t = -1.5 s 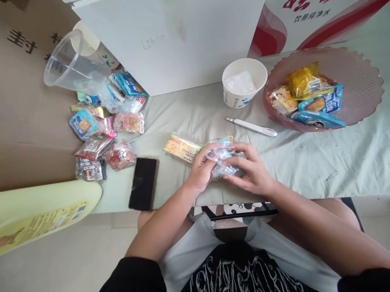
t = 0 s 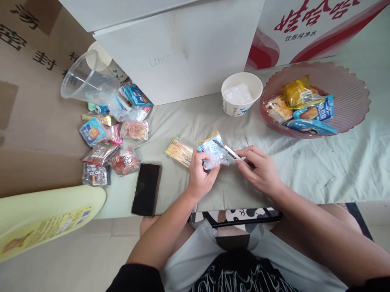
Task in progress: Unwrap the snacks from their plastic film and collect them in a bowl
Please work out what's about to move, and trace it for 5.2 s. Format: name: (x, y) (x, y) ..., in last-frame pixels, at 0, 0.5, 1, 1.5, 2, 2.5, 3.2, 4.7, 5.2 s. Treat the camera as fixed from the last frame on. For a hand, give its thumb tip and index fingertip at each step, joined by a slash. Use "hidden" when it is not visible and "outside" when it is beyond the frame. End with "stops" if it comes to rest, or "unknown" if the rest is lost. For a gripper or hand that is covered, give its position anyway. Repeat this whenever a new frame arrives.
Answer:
white utility knife: (235, 155) (236, 156) (248, 142) (243, 140) stops
blue and yellow snack packets: (212, 150) (196, 144) (217, 154) (218, 163) (217, 158) (215, 162) (211, 161) hidden (293, 97)
clear plastic film: (216, 155) (199, 148) (223, 154) (212, 162) (219, 161) (212, 192) (209, 196) (214, 176) (218, 177)
left hand: (217, 163)/(209, 161) (204, 154)/(190, 152) (225, 169)/(210, 155) (211, 156)/(205, 152) (201, 164)/(197, 152) (203, 203)/(202, 203) (199, 171)/(198, 170) (189, 158)/(182, 175) (178, 151)/(184, 161)
right hand: (238, 160)/(231, 157) (239, 161)/(233, 160) (250, 149)/(246, 140) (228, 185)/(222, 178) (239, 172)/(235, 158) (229, 181)/(227, 183) (221, 176)/(214, 167) unknown

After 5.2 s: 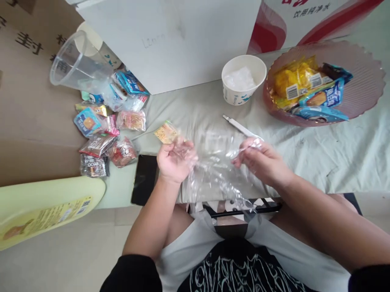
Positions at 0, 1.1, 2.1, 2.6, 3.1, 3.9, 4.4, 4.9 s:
clear plastic film: (216, 166) (209, 148) (223, 139) (222, 156) (229, 166) (229, 179) (215, 194) (228, 169)
left hand: (175, 140)/(181, 151) (194, 137)/(175, 129) (184, 146)/(179, 135) (177, 146)/(180, 150) (171, 145)/(169, 162) (199, 142)/(195, 155) (204, 140)/(201, 155) (234, 164)/(230, 163)
right hand: (242, 151)/(241, 156) (239, 147)/(255, 117) (263, 144)/(255, 144) (257, 146)/(258, 150) (261, 151)/(276, 167) (244, 186)/(229, 174) (230, 204)/(227, 201) (229, 173)/(235, 173)

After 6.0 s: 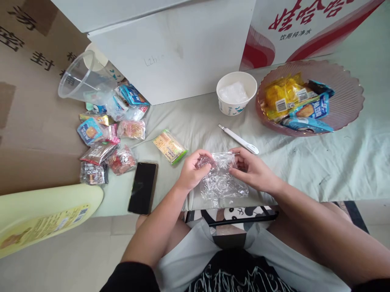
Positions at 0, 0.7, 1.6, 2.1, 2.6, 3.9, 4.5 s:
clear plastic film: (222, 177) (223, 176) (223, 176) (223, 178) (223, 177) hidden (215, 170)
right hand: (227, 171)/(226, 156) (229, 165)/(235, 168) (229, 165)/(231, 166) (229, 165)/(233, 169) (229, 165)/(234, 170) (227, 160)/(233, 166) (216, 170)/(222, 174)

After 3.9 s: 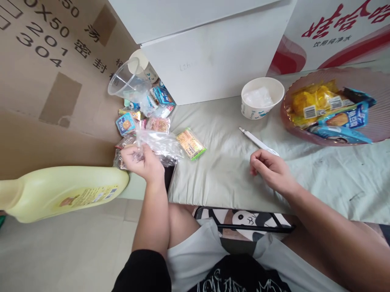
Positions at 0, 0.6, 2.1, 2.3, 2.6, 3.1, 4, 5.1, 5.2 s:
white utility knife: (258, 142) (258, 142) (267, 135) (268, 138) (259, 141) (256, 145) (250, 151) (263, 142) (263, 142)
clear plastic film: hidden (235, 167) hidden (261, 96) stops
green-edged cracker packets: (191, 144) (191, 144) (191, 144) (191, 144) (196, 146) (222, 166) (232, 151) (233, 166) (233, 165)
clear plastic film: (191, 144) (191, 144) (191, 144) (191, 144) (196, 146) (222, 166) (232, 151) (233, 166) (233, 165)
right hand: (247, 159)/(252, 166) (236, 167)/(240, 172) (279, 141)/(278, 135) (279, 142)/(276, 139) (264, 150)/(261, 143) unknown

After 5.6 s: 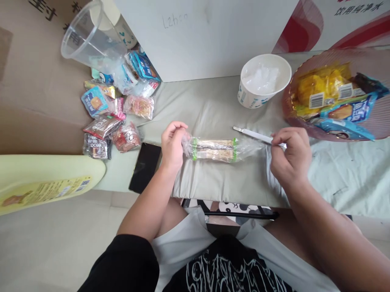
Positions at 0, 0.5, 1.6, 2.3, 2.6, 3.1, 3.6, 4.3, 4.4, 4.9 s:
green-edged cracker packets: (214, 150) (217, 148) (222, 145) (232, 156) (283, 135) (272, 153) outside outside stops
clear plastic film: (222, 149) (227, 147) (210, 148) (209, 151) (212, 133) (213, 129) (217, 130) (223, 178) (216, 168) (231, 143)
left hand: (184, 129)/(184, 130) (205, 150)/(205, 146) (195, 147)/(197, 152) (186, 136)/(191, 149) (166, 123)/(167, 134) (177, 122)/(177, 132) (183, 120)/(182, 134) (200, 137)/(202, 149) (195, 126)/(205, 137) (216, 146)/(215, 149)
right hand: (273, 146)/(270, 148) (253, 148)/(249, 149) (229, 169)/(226, 172) (229, 165)/(235, 137) (282, 142)/(265, 132) (259, 154)/(261, 140) outside (236, 195)/(240, 147) (234, 176)/(231, 153) (252, 148)/(257, 150)

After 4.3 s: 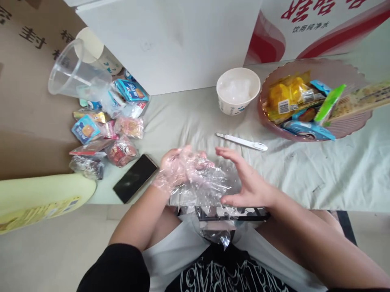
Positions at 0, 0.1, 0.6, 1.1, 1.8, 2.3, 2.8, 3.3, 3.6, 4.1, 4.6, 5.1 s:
clear plastic film: (204, 185) (199, 176) (213, 151) (219, 149) (205, 156) (211, 163) (210, 163) (212, 162) (212, 162) (217, 160) (201, 147) (204, 150)
left hand: (182, 148)/(186, 158) (177, 138)/(188, 146) (199, 154)/(199, 157) (188, 147)/(188, 168) (165, 135)/(168, 159) (174, 140)/(175, 162) (178, 147)/(179, 162) (180, 148)/(182, 162) (179, 149)/(181, 162) (189, 154)/(190, 161) (163, 131)/(165, 146) (160, 129)/(161, 142)
right hand: (218, 200)/(217, 155) (217, 182)/(213, 160) (231, 154)/(237, 156) (248, 140)/(248, 152) (246, 143)/(252, 129) (243, 147)/(245, 143) (238, 148)/(242, 152) (237, 149)/(240, 153) (237, 150)/(240, 153) (245, 144)/(247, 147) (236, 152)/(244, 135) (250, 144)/(248, 143)

